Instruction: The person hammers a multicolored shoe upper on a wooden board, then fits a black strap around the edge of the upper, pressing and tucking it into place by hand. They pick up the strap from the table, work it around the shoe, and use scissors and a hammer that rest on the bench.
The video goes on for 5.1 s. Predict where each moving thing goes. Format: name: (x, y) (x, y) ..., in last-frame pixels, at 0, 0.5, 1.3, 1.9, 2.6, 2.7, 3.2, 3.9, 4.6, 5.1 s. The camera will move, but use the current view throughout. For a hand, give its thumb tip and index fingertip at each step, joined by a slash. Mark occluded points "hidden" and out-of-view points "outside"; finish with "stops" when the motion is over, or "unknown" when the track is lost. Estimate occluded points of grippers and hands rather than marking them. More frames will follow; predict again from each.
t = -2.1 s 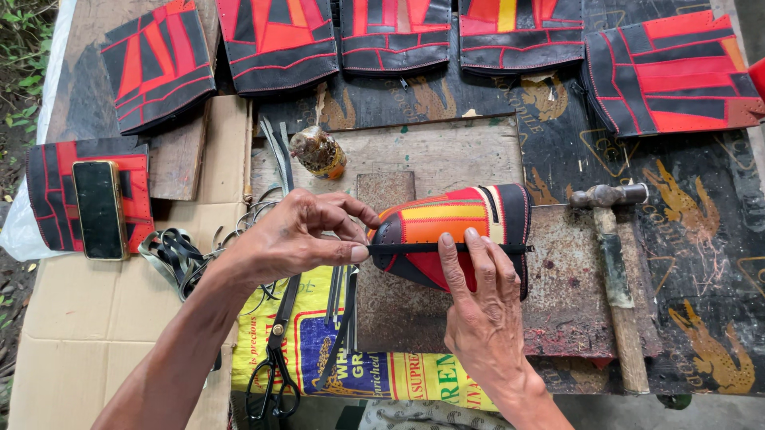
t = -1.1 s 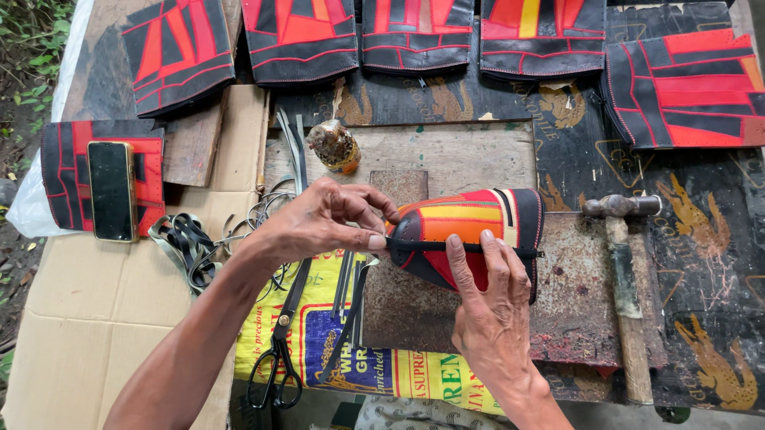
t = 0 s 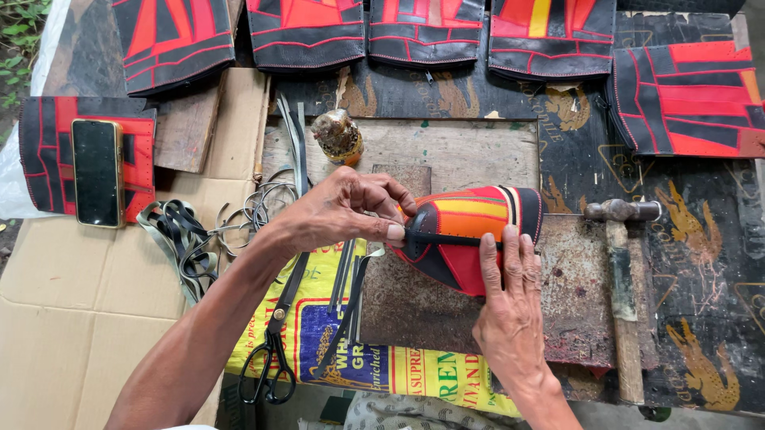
multicolored leather shoe upper: (469, 234) (455, 251) (370, 277) (485, 333) (496, 339) (495, 345) (489, 346) (476, 339) (461, 340) (458, 334)
black leather strap: (448, 239) (470, 239) (517, 320) (520, 383) (524, 380) (523, 385) (516, 388) (497, 388) (469, 380) (464, 377)
left hand: (397, 240)/(402, 233) (422, 244)/(424, 235) (494, 331)/(483, 312) (471, 383)/(462, 376) (469, 372)/(461, 366) (470, 373)/(464, 368) (463, 367)/(456, 366) (458, 367)/(488, 351) (439, 374)/(423, 380) (439, 371)/(422, 365)
right hand: (498, 304)/(490, 238) (502, 317)/(518, 244) (489, 334)/(514, 272) (528, 394)/(561, 346) (537, 402)/(567, 350) (536, 403)/(565, 351) (528, 417)/(559, 363) (516, 408)/(519, 385) (522, 420)/(493, 383) (524, 419)/(490, 383)

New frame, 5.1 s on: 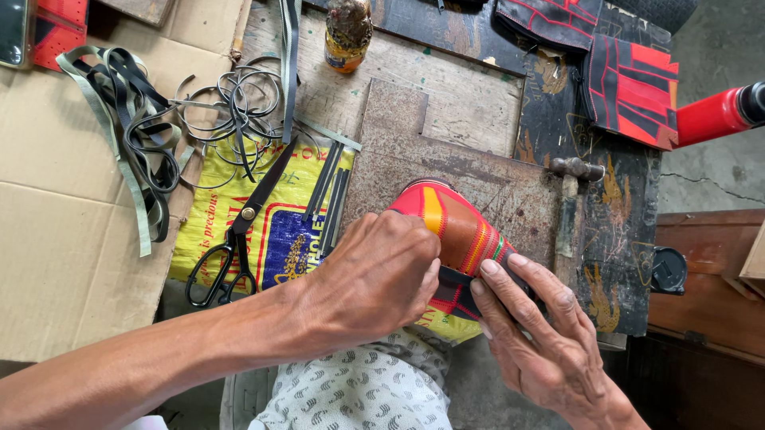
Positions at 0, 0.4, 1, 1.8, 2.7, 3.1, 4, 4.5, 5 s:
multicolored leather shoe upper: (454, 239) (455, 239) (445, 238) (444, 235) (442, 233) (443, 230) (444, 228) (445, 225) (482, 236)
black leather strap: (454, 277) (447, 275) (420, 260) (410, 256) (387, 244) (386, 244) (391, 234) (391, 231) (467, 249)
left hand: (436, 268)/(420, 262) (432, 267)/(417, 260) (387, 254)/(367, 247) (385, 255)/(362, 247) (333, 239)/(322, 233) (327, 236)/(310, 238) (339, 221)/(324, 221) (337, 211)/(324, 211) (368, 210)/(361, 208)
right hand: (494, 319)/(477, 283) (487, 326)/(464, 284) (473, 328)/(453, 269) (460, 316)/(434, 265) (455, 309)/(422, 253) (459, 305)/(426, 257) (468, 293)/(421, 250) (462, 296)/(424, 244) (510, 273)/(555, 232)

